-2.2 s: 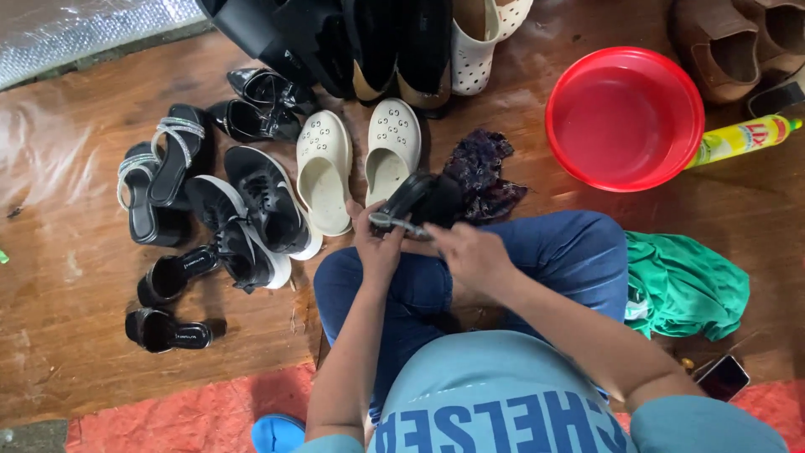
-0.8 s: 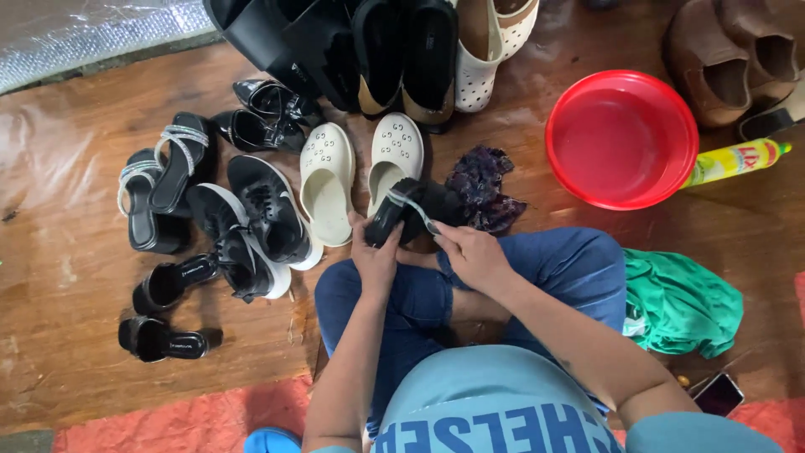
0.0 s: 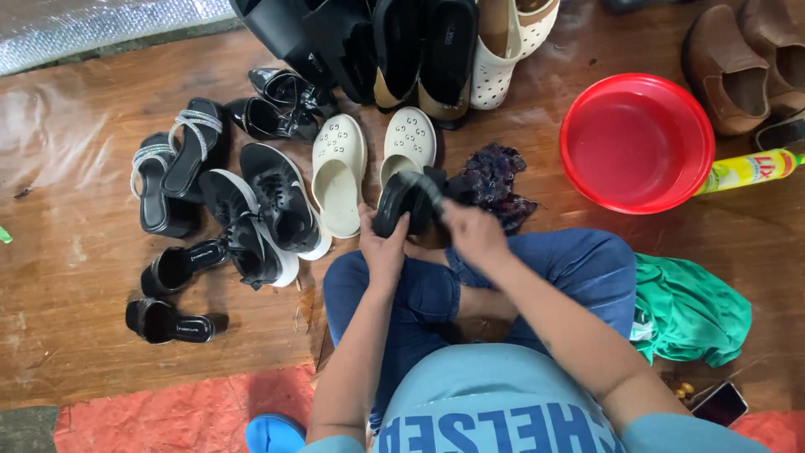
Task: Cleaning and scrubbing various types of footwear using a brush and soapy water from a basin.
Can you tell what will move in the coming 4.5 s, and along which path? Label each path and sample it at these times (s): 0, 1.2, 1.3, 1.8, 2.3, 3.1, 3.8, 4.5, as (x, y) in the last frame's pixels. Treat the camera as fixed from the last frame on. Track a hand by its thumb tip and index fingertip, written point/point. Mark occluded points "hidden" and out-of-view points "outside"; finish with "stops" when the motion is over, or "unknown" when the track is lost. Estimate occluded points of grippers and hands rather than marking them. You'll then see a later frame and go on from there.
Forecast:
black strappy platform sandal: (413, 201) (420, 194) (420, 197) (418, 203) (394, 163) (394, 162) (422, 177) (431, 182)
grey-white toothbrush: (425, 189) (389, 236) (397, 240) (430, 230) (415, 211) (387, 218) (431, 218) (480, 161)
left hand: (407, 214)/(384, 213) (375, 204)/(367, 194) (373, 203)/(370, 191) (417, 205)/(405, 201) (375, 211)/(383, 209) (374, 210)/(383, 211) (381, 208)/(386, 204) (390, 215)/(387, 200)
right hand: (447, 224)/(439, 208) (414, 260)/(402, 237) (415, 259)/(404, 239) (455, 263)/(445, 242) (439, 249)/(430, 230) (416, 245)/(407, 231) (465, 228)/(457, 213) (488, 201)/(484, 188)

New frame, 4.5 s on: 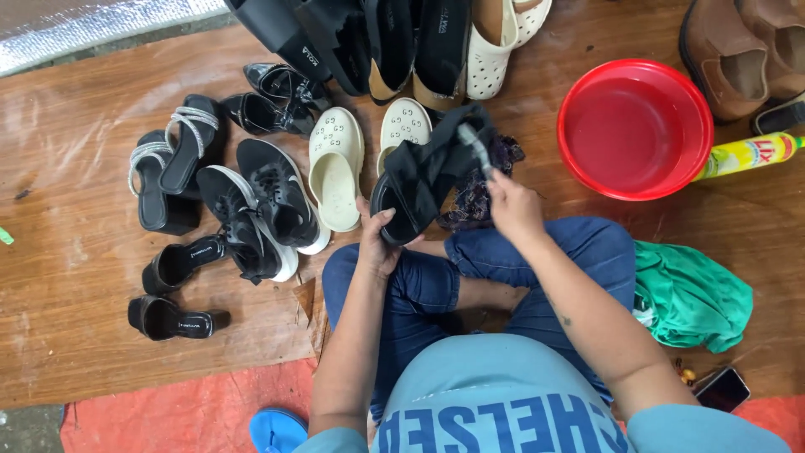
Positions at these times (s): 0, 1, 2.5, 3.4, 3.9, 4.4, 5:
black strappy platform sandal: (429, 172) (423, 165) (421, 163) (406, 155) (413, 157) (409, 160) (410, 163)
grey-white toothbrush: (478, 150) (424, 183) (422, 166) (421, 210) (430, 188) (597, 118) (593, 157)
left hand: (388, 206)/(386, 192) (382, 205)/(389, 193) (390, 210)/(358, 189) (371, 204)/(384, 200) (375, 203)/(390, 199) stops
right hand: (487, 190)/(483, 177) (457, 209)/(438, 187) (456, 197)/(443, 172) (457, 225)/(444, 206) (464, 218)/(453, 198) (587, 155)/(593, 148) (599, 176)/(601, 170)

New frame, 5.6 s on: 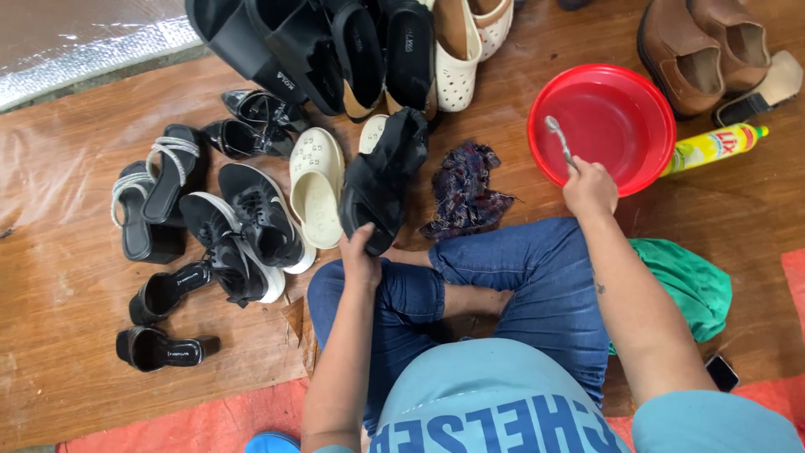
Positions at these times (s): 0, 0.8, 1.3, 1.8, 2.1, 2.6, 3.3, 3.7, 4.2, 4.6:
black strappy platform sandal: (382, 180) (401, 173) (389, 173) (379, 172) (379, 172) (382, 176) (385, 170) (386, 174) (397, 182) (401, 185)
grey-white toothbrush: (562, 142) (418, 191) (417, 171) (382, 206) (378, 201) (412, 180) (415, 184) (448, 116) (475, 114) (425, 161)
left hand: (369, 220)/(365, 212) (387, 232)/(358, 203) (376, 225)/(353, 206) (369, 220)/(353, 205) (373, 225)/(349, 205) (357, 226)/(354, 214) (359, 231)/(359, 210) (366, 234)/(354, 208) stops
right hand: (568, 172)/(569, 162) (439, 233)/(430, 212) (440, 206)/(428, 190) (415, 229)/(403, 210) (410, 232)/(399, 212) (444, 213)/(434, 193) (453, 199)/(441, 177) (465, 166)/(459, 143) (479, 158)/(467, 134) (464, 184)/(454, 161)

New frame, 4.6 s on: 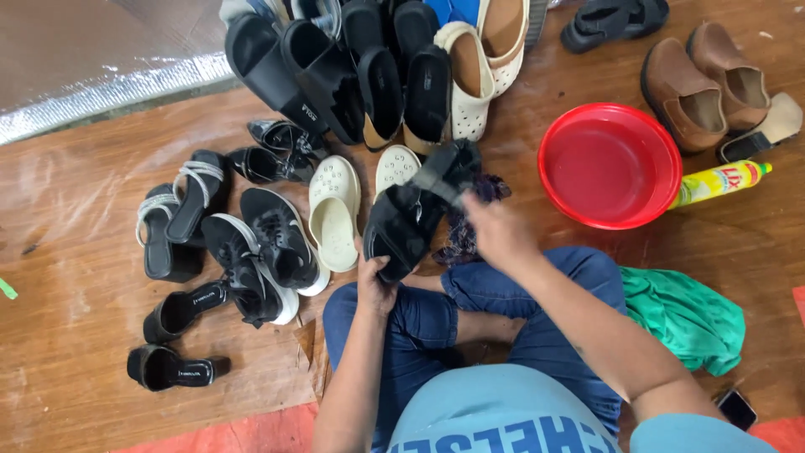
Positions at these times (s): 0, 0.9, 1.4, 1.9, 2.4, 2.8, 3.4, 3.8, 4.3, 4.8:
black strappy platform sandal: (418, 210) (411, 206) (410, 208) (413, 210) (407, 209) (408, 207) (391, 201) (398, 203) (399, 205) (393, 199)
grey-white toothbrush: (440, 187) (455, 171) (418, 223) (418, 209) (488, 150) (460, 178) (428, 212) (415, 251) (435, 195) (428, 198)
right hand: (478, 210)/(468, 188) (480, 207)/(470, 185) (459, 239)/(441, 218) (447, 242)/(433, 219) (498, 189)/(493, 167) (477, 221)/(468, 199) (449, 247)/(437, 232) (443, 264)/(429, 244) (455, 227)/(444, 207) (434, 217)/(430, 204)

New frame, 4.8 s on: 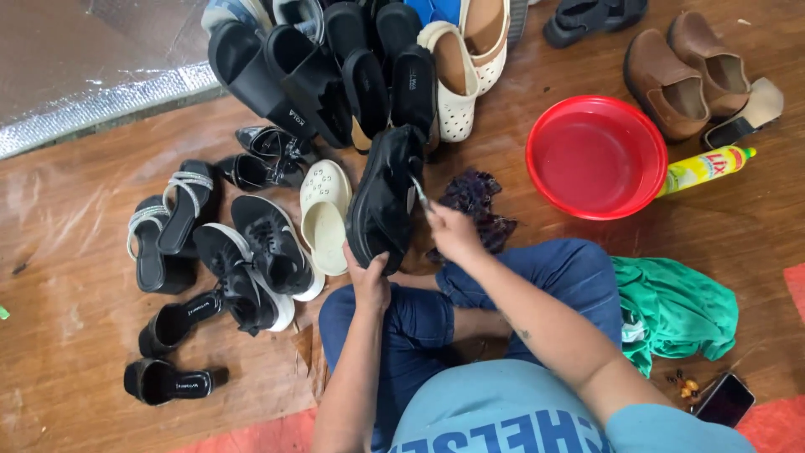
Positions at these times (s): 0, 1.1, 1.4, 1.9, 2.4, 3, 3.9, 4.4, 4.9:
black strappy platform sandal: (386, 199) (383, 192) (387, 198) (388, 202) (384, 207) (370, 205) (405, 214) (404, 218) (418, 224)
grey-white toothbrush: (421, 196) (415, 208) (429, 197) (411, 252) (423, 213) (413, 232) (624, 213) (620, 220) (624, 229)
left hand: (385, 253)/(360, 232) (388, 257)/(354, 234) (383, 255)/(354, 234) (377, 254)/(359, 236) (373, 255)/(356, 239) (375, 254)/(349, 240) (390, 250)/(371, 233) (391, 248)/(374, 233) (405, 252)/(383, 225)
right hand: (429, 216)/(424, 203) (419, 219)/(415, 240) (436, 223)/(430, 229) (426, 262)/(422, 263) (434, 239)/(433, 238) (420, 250)/(417, 260) (618, 238)/(619, 239) (608, 242)/(630, 238) (460, 242)/(475, 212)

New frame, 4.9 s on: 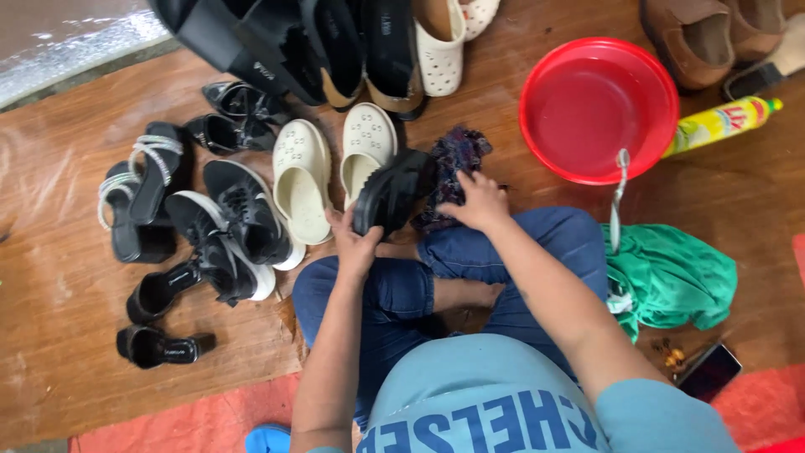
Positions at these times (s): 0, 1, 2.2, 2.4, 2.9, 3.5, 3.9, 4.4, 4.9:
black strappy platform sandal: (392, 193) (400, 204) (395, 201) (393, 203) (406, 198) (375, 172) (376, 157) (363, 182) (350, 159)
dark purple patterned cloth: (455, 170) (420, 176) (424, 176) (390, 191) (427, 174) (447, 181) (374, 201) (379, 145) (351, 237)
left hand: (377, 224)/(355, 195) (396, 233)/(385, 203) (391, 229)/(377, 197) (380, 219)/(367, 196) (396, 234)/(385, 196) (350, 208)/(337, 198) (354, 206)/(336, 194) (360, 212)/(348, 197) (330, 210)/(331, 209)
right hand: (442, 209)/(460, 176) (368, 177)/(386, 158) (406, 164)/(419, 157) (372, 215)/(373, 190) (398, 157)/(427, 151) (474, 154)/(456, 161) (347, 231)/(360, 178) (352, 123)/(386, 88) (364, 245)/(350, 223)

